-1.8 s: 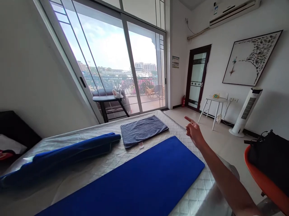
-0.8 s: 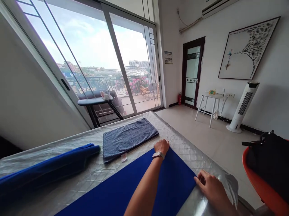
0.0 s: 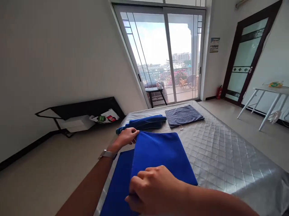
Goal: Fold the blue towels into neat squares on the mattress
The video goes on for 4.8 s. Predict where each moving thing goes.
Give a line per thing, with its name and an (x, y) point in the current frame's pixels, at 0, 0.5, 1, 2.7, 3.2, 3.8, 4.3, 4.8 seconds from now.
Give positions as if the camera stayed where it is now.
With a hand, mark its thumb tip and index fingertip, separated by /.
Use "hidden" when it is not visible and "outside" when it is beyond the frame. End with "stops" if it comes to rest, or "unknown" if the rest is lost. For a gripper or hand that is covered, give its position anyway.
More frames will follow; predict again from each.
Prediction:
royal blue towel: (158, 161) (151, 168) (145, 175) hidden hidden outside (179, 177) (175, 161)
right hand: (124, 201)/(133, 193) (142, 163)/(144, 163) (167, 138)/(167, 139) outside/(279, 148) outside (220, 160)/(215, 158) (194, 135)/(191, 136) (189, 129)/(187, 128)

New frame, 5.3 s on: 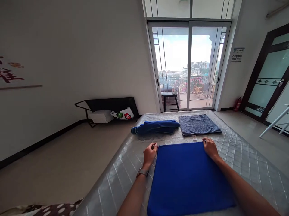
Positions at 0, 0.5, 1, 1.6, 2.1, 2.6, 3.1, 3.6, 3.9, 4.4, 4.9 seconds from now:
left hand: (156, 144)/(158, 143) (161, 146)/(162, 145) (161, 148)/(161, 147) (200, 150)/(200, 144) (169, 150)/(164, 144) (169, 150)/(162, 144) (169, 151)/(162, 144) (172, 150)/(164, 143) (198, 158)/(196, 149) (165, 163)/(157, 155) (164, 164)/(157, 155)
right hand: (204, 140)/(202, 139) (200, 147)/(199, 141) (199, 148)/(199, 141) (201, 151)/(199, 143) (200, 149)/(199, 142) (199, 148)/(199, 142) (200, 155)/(201, 147) (199, 155)/(201, 147) (196, 157)/(198, 146) (199, 155)/(201, 146) (206, 170)/(208, 158)

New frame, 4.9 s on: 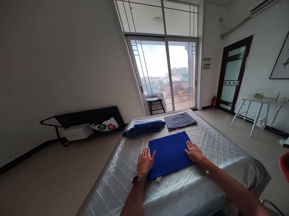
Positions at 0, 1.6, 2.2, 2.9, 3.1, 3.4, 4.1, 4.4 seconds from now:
left hand: (155, 152)/(148, 148) (157, 169)/(155, 161) (159, 168)/(158, 161) (164, 164)/(162, 156) (152, 170)/(149, 163) (154, 172)/(152, 163) (153, 173)/(151, 163) (167, 162)/(163, 152)
right hand: (184, 148)/(186, 142) (187, 157)/(189, 148) (187, 157)/(188, 149) (188, 157)/(188, 149) (188, 157)/(188, 149) (189, 157)/(189, 150) (183, 144)/(184, 138) (182, 143)/(184, 138)

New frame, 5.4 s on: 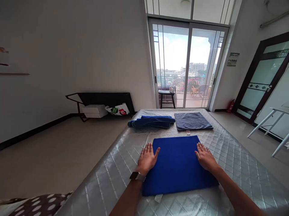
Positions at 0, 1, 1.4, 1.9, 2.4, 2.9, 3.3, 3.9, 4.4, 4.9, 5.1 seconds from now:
left hand: (158, 148)/(150, 144) (187, 151)/(182, 143) (181, 144)/(177, 138) (164, 144)/(157, 139) (164, 143)/(158, 139) (175, 145)/(172, 137) (189, 146)/(187, 140) (158, 144)/(153, 140) (174, 149)/(171, 140) (189, 159)/(185, 150) (166, 163)/(161, 154)
right hand: (195, 151)/(196, 143) (191, 141)/(192, 136) (191, 142)/(193, 136) (191, 142)/(193, 136) (193, 145)/(193, 139) (192, 147)/(193, 140) (193, 148)/(193, 141) (193, 147)/(194, 140) (195, 155)/(196, 147) stops

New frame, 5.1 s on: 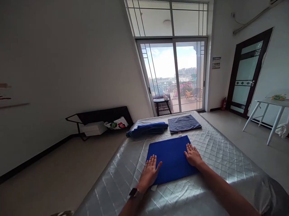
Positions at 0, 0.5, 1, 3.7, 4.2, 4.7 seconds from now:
royal blue towel: (171, 158) (171, 158) (171, 158) (182, 176) (182, 188) (191, 170)
left hand: (162, 163)/(157, 156) (157, 166)/(152, 158) (183, 162)/(181, 154) unknown
right hand: (185, 151)/(186, 144) (188, 160)/(189, 152) (190, 163)/(189, 153) (214, 158)/(210, 159) (236, 164)/(226, 158) unknown

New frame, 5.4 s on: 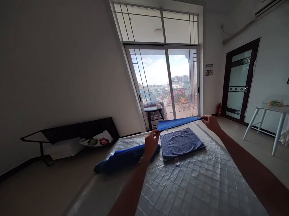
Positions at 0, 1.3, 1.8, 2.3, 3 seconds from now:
royal blue towel: (178, 123) (181, 131) (198, 169) (178, 122) (182, 140)
left hand: (160, 132)/(160, 132) (161, 133)/(163, 132) (152, 137)/(154, 137) (155, 117)/(156, 117) (165, 157)/(167, 154)
right hand: (202, 120)/(199, 118) (201, 119)/(198, 118) (221, 120)/(217, 120) (201, 108)/(199, 107) (204, 144)/(200, 143)

